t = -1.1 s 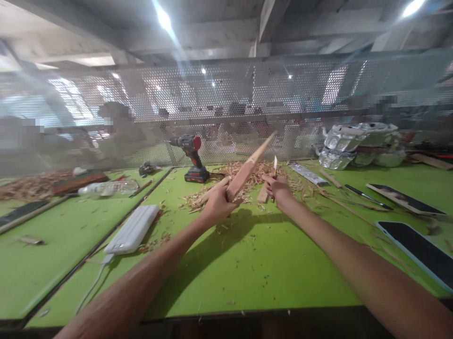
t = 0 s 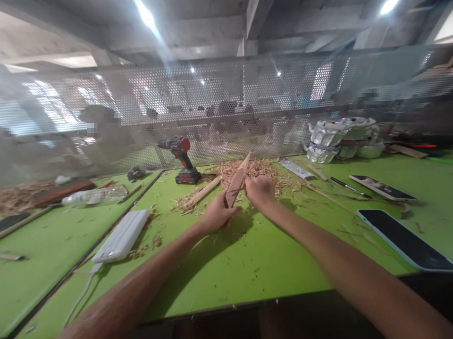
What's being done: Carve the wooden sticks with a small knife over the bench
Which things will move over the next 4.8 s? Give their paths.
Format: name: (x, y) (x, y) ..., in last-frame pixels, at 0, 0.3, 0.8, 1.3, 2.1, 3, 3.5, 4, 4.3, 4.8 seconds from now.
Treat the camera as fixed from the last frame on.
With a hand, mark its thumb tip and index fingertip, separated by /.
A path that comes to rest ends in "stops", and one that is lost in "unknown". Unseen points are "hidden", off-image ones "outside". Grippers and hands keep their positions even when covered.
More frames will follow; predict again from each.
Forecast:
pointed flat wooden stick: (236, 184) (233, 185) (224, 181) (219, 178) (237, 183) (220, 189) (202, 198) (205, 221) (204, 218) (215, 223)
small carving knife: (245, 183) (241, 188) (235, 174) (231, 167) (256, 152) (231, 176) (217, 179) (222, 190) (226, 198) (229, 202)
left hand: (241, 207)/(234, 202) (241, 205)/(233, 199) (238, 194)/(227, 197) (232, 188)/(220, 193) (245, 198)/(236, 196) (234, 205)/(225, 203) (219, 211)/(209, 209) (224, 245)/(213, 247) (219, 239)/(207, 242) (230, 243)/(219, 243)
right hand: (249, 185)/(248, 188) (247, 185)/(247, 190) (241, 176)/(240, 179) (236, 169)/(236, 172) (261, 154)/(262, 157) (240, 175)/(240, 180) (222, 175)/(224, 179) unknown

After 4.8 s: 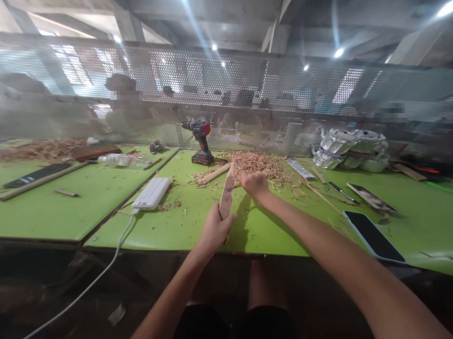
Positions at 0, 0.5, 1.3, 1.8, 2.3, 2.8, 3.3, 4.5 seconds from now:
pointed flat wooden stick: (226, 197) (237, 208) (227, 205) (226, 205) (225, 208) (166, 208) (146, 210) (238, 167)
small carving knife: (237, 186) (265, 179) (238, 192) (237, 182) (217, 187) (193, 193) (192, 180) hidden
left hand: (236, 213)/(227, 212) (249, 229)/(237, 226) (239, 225)/(228, 222) (239, 224)/(228, 224) (240, 240)/(227, 237) (190, 231)/(175, 240) (170, 229)/(157, 237) (238, 182)/(237, 178)
right hand: (246, 177)/(243, 181) (270, 181)/(266, 186) (247, 183)/(244, 188) (243, 180)/(242, 184) (280, 170)/(283, 176) (202, 197)/(199, 198) (188, 191)/(191, 190) unknown

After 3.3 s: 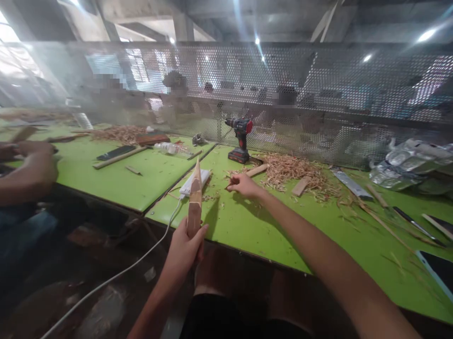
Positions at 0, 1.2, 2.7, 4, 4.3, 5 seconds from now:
pointed flat wooden stick: (195, 201) (279, 172) (282, 176) (279, 187) (273, 192) (277, 208)
small carving knife: (231, 179) hidden hidden (283, 183) (278, 186) (284, 189)
left hand: (213, 223)/(201, 227) (276, 189)/(275, 184) (292, 187)/(281, 189) (289, 203)/(277, 203) (285, 208)/(270, 208) (297, 236)/(277, 235)

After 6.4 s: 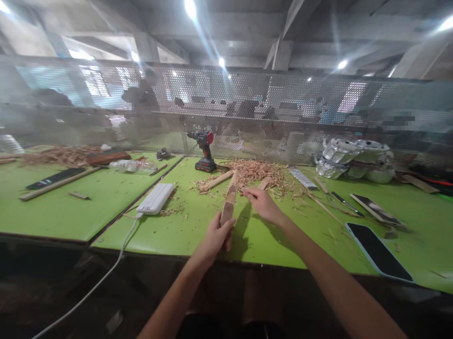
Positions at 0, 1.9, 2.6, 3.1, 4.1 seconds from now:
pointed flat wooden stick: (229, 203) (232, 204) (229, 208) (227, 222) (217, 228)
small carving knife: (243, 191) (242, 198) (242, 204) (238, 214) (229, 214)
left hand: (239, 218)/(229, 220) (241, 223)/(231, 223) (237, 231)/(225, 233) (232, 247)/(221, 250) (228, 248)/(216, 258)
right hand: (243, 193)/(239, 199) (245, 200)/(243, 198) (242, 207)/(239, 207) (241, 213)/(241, 212) (236, 205)/(238, 215)

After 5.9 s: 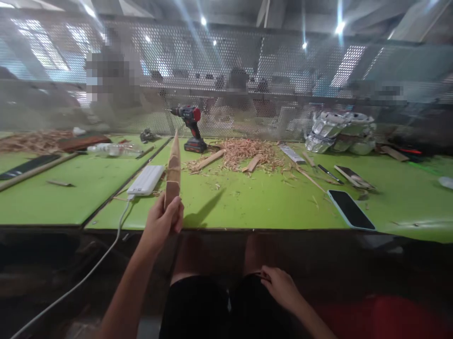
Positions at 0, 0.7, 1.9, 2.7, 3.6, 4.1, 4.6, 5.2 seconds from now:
pointed flat wooden stick: (173, 173) (200, 158) (237, 153) (223, 156) (215, 158) stops
small carving knife: (258, 237) (250, 160) (255, 152) (245, 156) (246, 156) (248, 156) (242, 157) (240, 157)
left hand: (184, 197)/(176, 204) (203, 176)/(195, 177) (242, 161)/(237, 163) (242, 161)/(238, 164) (239, 165)/(236, 168) (241, 162)/(237, 165) stops

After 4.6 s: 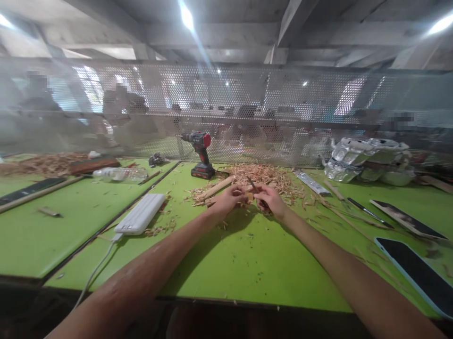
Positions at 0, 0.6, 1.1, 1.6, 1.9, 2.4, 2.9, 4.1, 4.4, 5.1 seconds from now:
small carving knife: (254, 186) (252, 186) (252, 190) (251, 190) (251, 190) (250, 188) (249, 188) (251, 192) (251, 192) (264, 189)
right hand: (252, 196)/(250, 192) (246, 195)/(249, 194) (247, 196)/(251, 196) (249, 196)/(252, 197) (248, 196)/(252, 196) (246, 196)/(251, 197) (248, 196)/(251, 198) (248, 195)/(252, 199) (248, 196)/(251, 199) (259, 193)/(261, 189)

